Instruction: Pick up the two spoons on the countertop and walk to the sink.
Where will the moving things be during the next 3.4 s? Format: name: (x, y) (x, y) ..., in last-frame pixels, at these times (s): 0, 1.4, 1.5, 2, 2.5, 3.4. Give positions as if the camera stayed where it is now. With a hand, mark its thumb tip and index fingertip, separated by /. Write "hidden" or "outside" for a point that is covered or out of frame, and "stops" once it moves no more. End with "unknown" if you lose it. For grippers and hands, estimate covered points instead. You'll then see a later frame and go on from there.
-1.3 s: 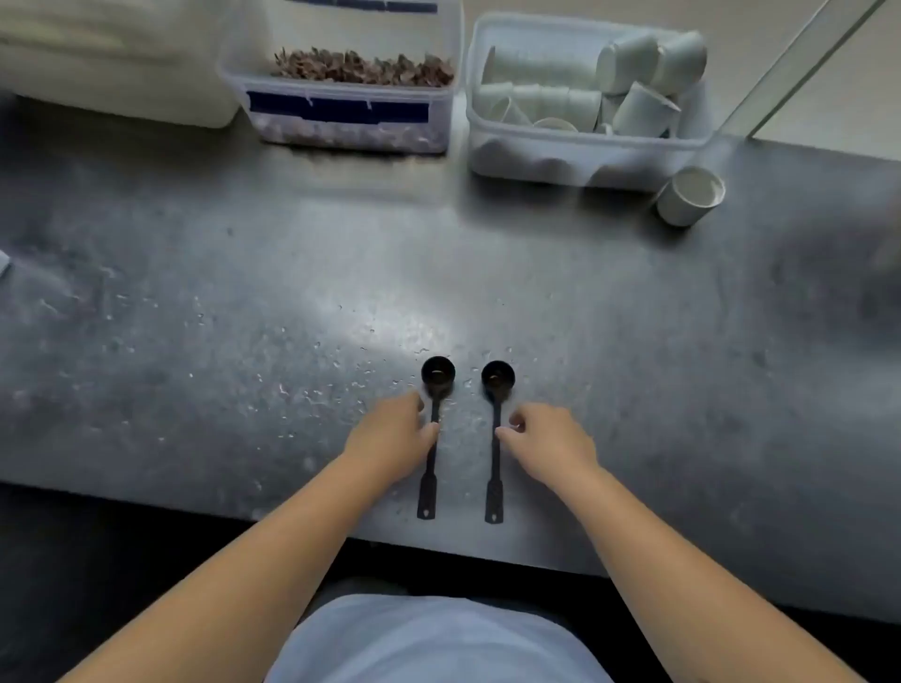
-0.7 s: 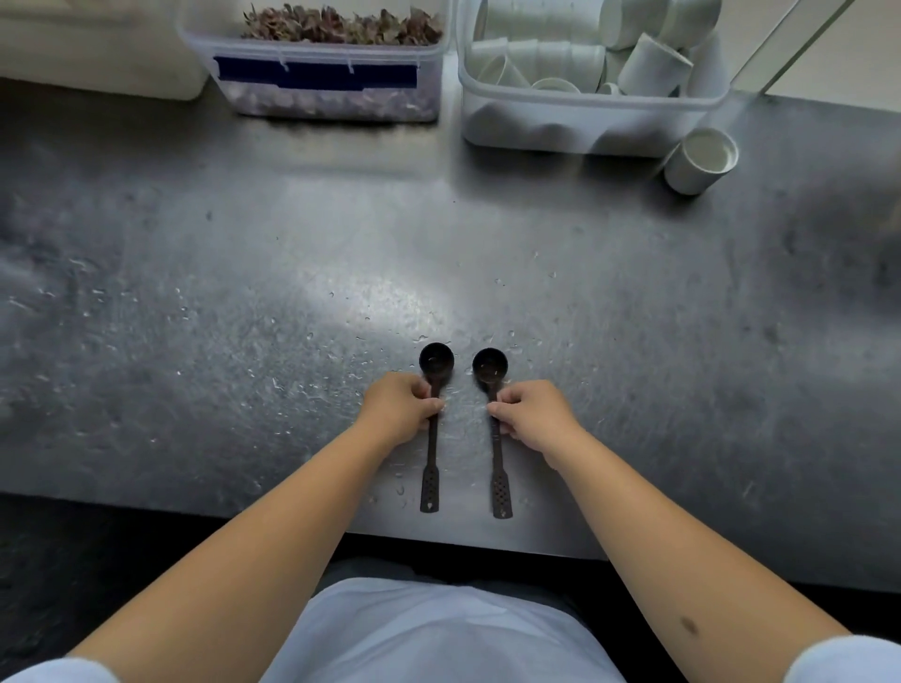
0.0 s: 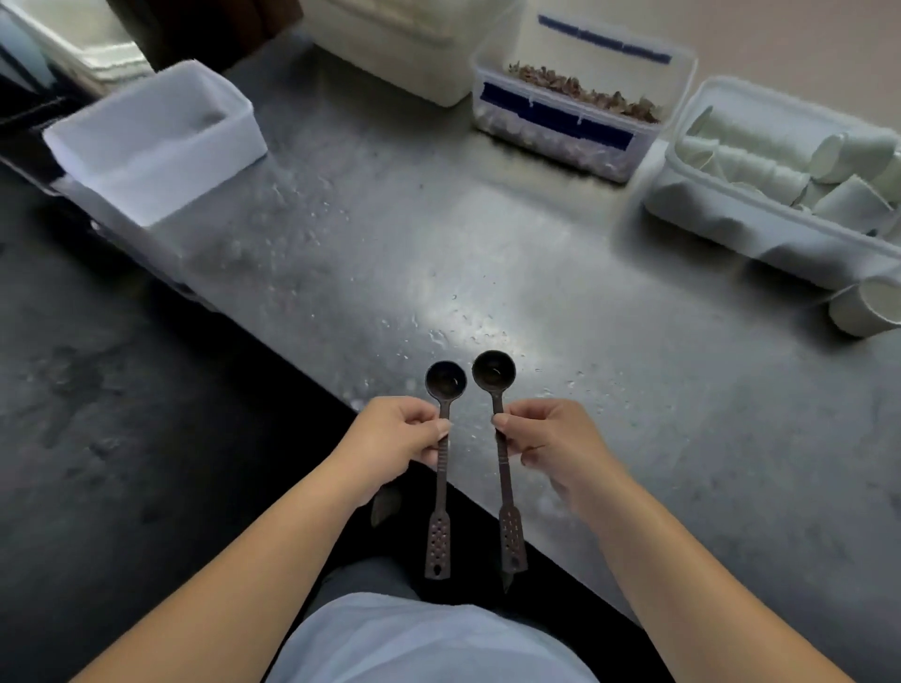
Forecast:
dark brown long-handled spoon: (442, 469) outside outside outside outside outside
dark brown long-handled spoon: (503, 462) outside outside outside outside outside
left hand: (447, 426)/(447, 439) outside outside outside outside unknown
right hand: (491, 419)/(492, 428) outside outside outside outside outside

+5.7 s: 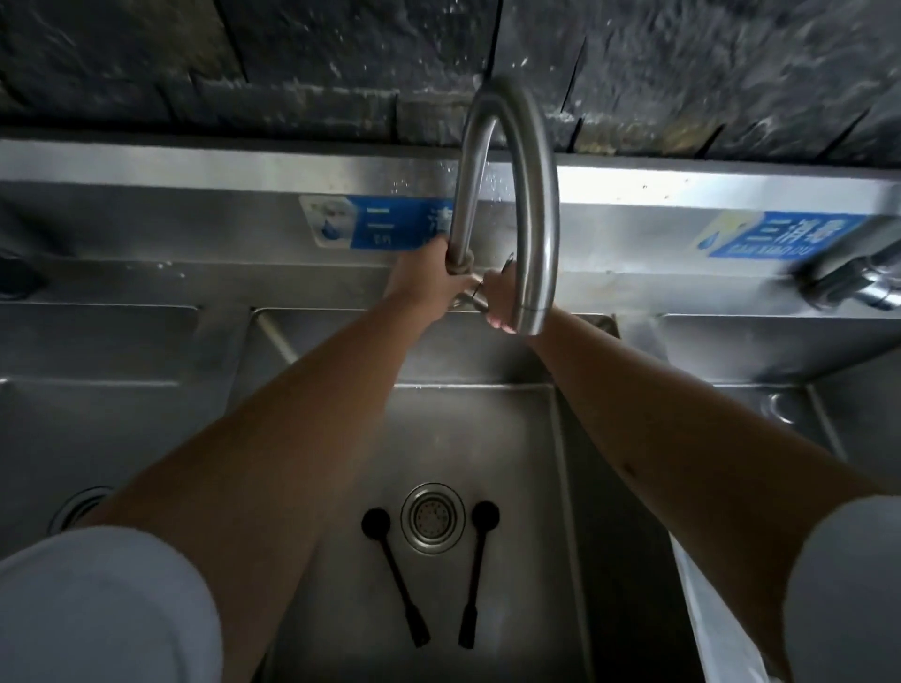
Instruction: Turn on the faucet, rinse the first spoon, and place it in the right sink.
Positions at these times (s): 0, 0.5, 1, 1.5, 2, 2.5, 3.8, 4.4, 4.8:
dark brown long-handled spoon: (476, 573) (476, 573) (476, 573) (476, 573) (473, 581) (485, 614) (538, 551) (515, 449) (537, 578)
left hand: (467, 278)/(465, 267) (469, 277)/(466, 259) (476, 278)/(463, 254) (479, 475)/(482, 474) (477, 571)/(479, 572) (484, 526)/(493, 516) (516, 468)/(541, 473) (485, 366)/(519, 351) (517, 475)/(531, 472)

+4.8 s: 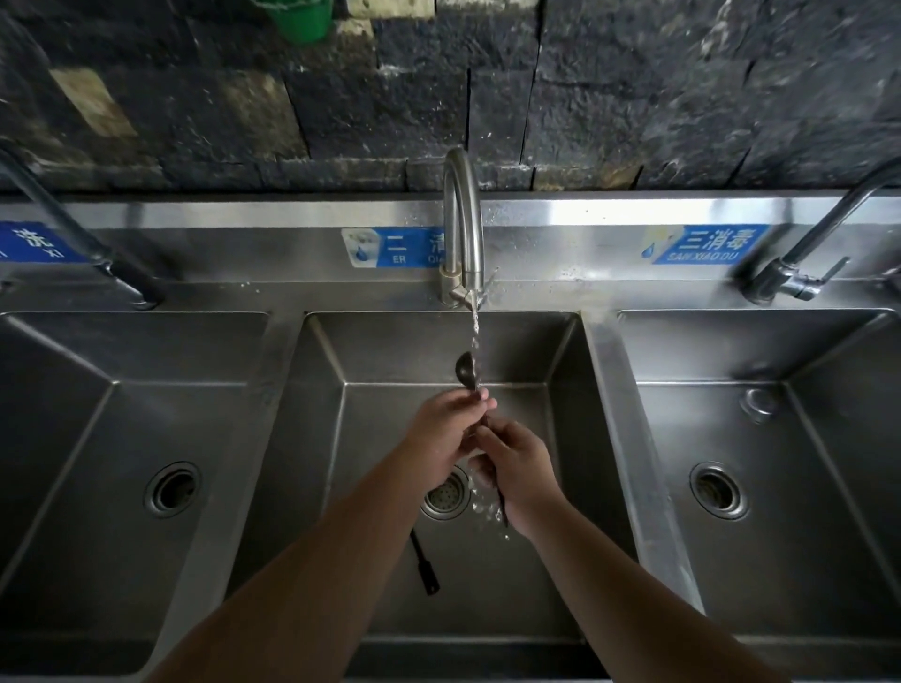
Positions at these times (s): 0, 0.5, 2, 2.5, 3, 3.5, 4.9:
dark brown long-handled spoon: (486, 444) (486, 417) (498, 528) (518, 547) (705, 527) (762, 534) (716, 542)
left hand: (486, 404)/(494, 399) (485, 388)/(500, 387) (497, 499)/(506, 506) (518, 529)/(532, 524) (698, 506)/(704, 501) (758, 530)/(761, 532) (764, 489)/(719, 448)
right hand: (475, 435)/(467, 432) (480, 411)/(467, 413) (485, 520)/(476, 518) (516, 542)/(499, 530) (699, 530)/(696, 518) (763, 542)/(771, 539) (741, 504)/(745, 488)

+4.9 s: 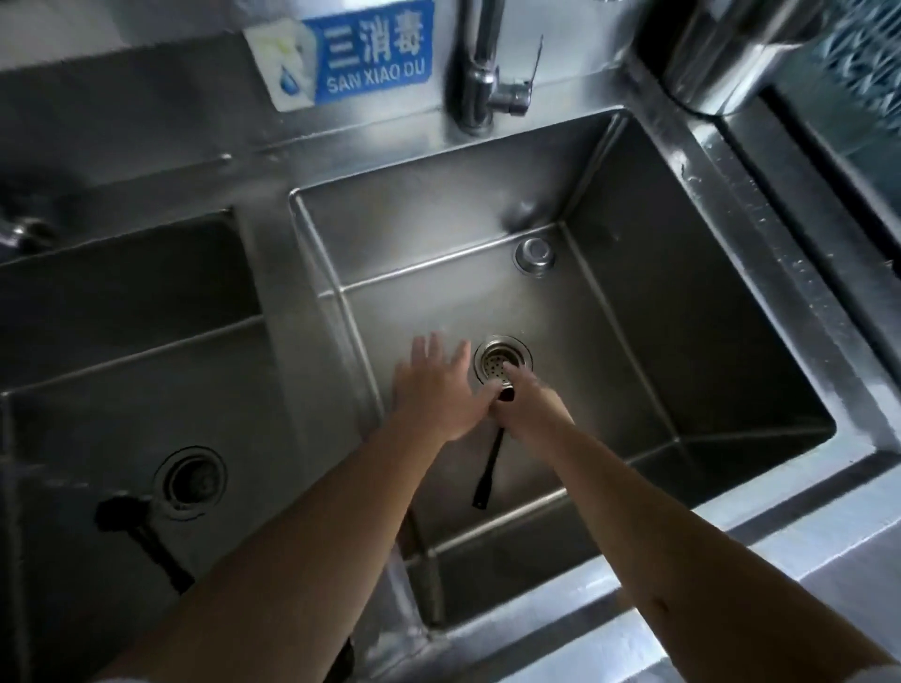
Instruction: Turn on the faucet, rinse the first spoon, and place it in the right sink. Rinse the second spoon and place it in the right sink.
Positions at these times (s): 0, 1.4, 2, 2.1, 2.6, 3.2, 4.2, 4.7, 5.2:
dark brown long-handled spoon: (169, 566) (158, 551) (80, 571) (70, 579) (122, 555) (77, 559) outside (17, 515) (49, 624)
left hand: (496, 377)/(461, 338) (146, 542)/(146, 550) (51, 551)/(65, 543) (34, 549)/(45, 536) (91, 480)/(104, 459) (40, 511)/(74, 503) outside (8, 485)/(30, 468) (48, 596)/(31, 609)
right hand: (485, 396)/(500, 370) (149, 555)/(158, 559) (49, 577)/(47, 578) (36, 582)/(23, 591) (76, 562)/(54, 575) (50, 561)/(19, 572) outside outside (36, 623)/outside

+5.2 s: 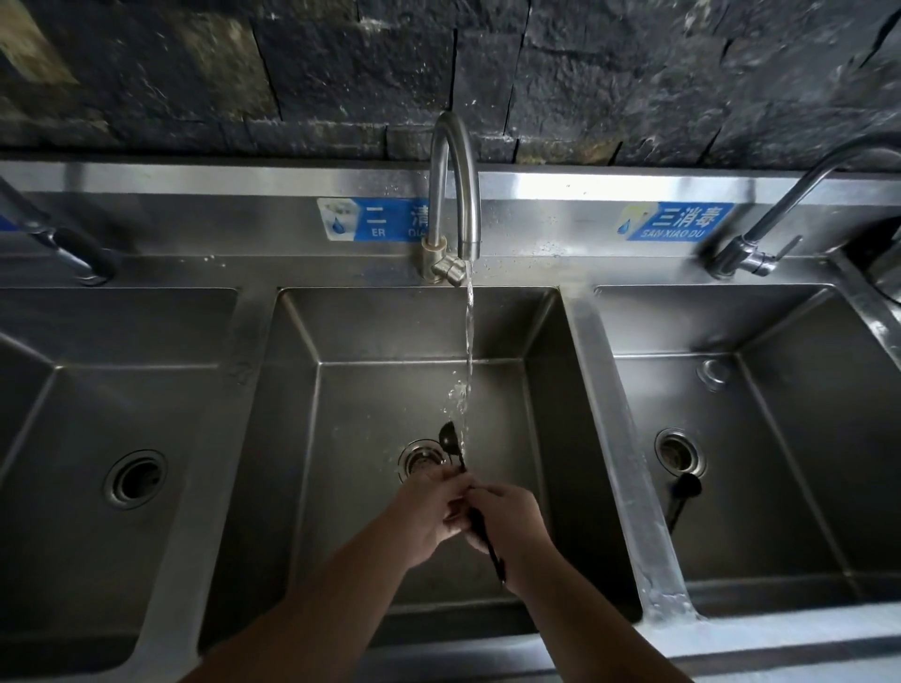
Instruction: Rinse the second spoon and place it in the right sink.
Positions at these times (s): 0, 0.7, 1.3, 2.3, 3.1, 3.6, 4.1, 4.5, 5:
dark brown long-handled spoon: (472, 501) (469, 411) (465, 287) (533, 515) (727, 468) (663, 490) (643, 499) (659, 481) (659, 481)
left hand: (475, 484)/(477, 485) (466, 401)/(481, 394) (460, 275)/(465, 266) (537, 489)/(545, 481) (718, 463)/(720, 455) (660, 487)/(654, 479) (644, 492)/(641, 489) (675, 463)/(658, 452) (622, 407)/(621, 390)
right hand: (465, 498)/(454, 501) (468, 415)/(450, 409) (460, 286)/(445, 286) (525, 513)/(520, 507) (718, 470)/(724, 463) (665, 490)/(663, 498) (645, 500)/(644, 506) (682, 480)/(679, 492) (618, 430)/(632, 406)

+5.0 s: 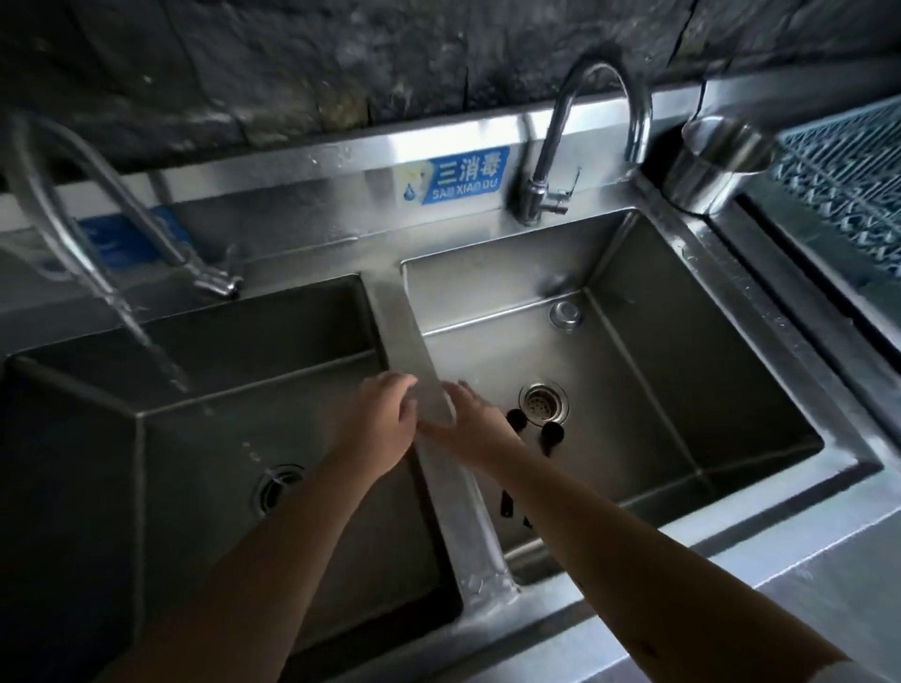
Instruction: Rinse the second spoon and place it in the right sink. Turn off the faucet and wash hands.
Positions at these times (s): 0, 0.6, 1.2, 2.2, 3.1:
steel faucet lever handle: (227, 282) (227, 282) (226, 283) (228, 274) (172, 283)
left hand: (411, 398)/(413, 378) (174, 419)/(170, 384) (164, 288)/(182, 244) (194, 310)/(193, 246) (203, 382)/(185, 331)
right hand: (414, 422)/(441, 387) (193, 424)/(205, 377) (185, 294)/(218, 282) (225, 293)/(234, 255) (230, 403)/(237, 338)

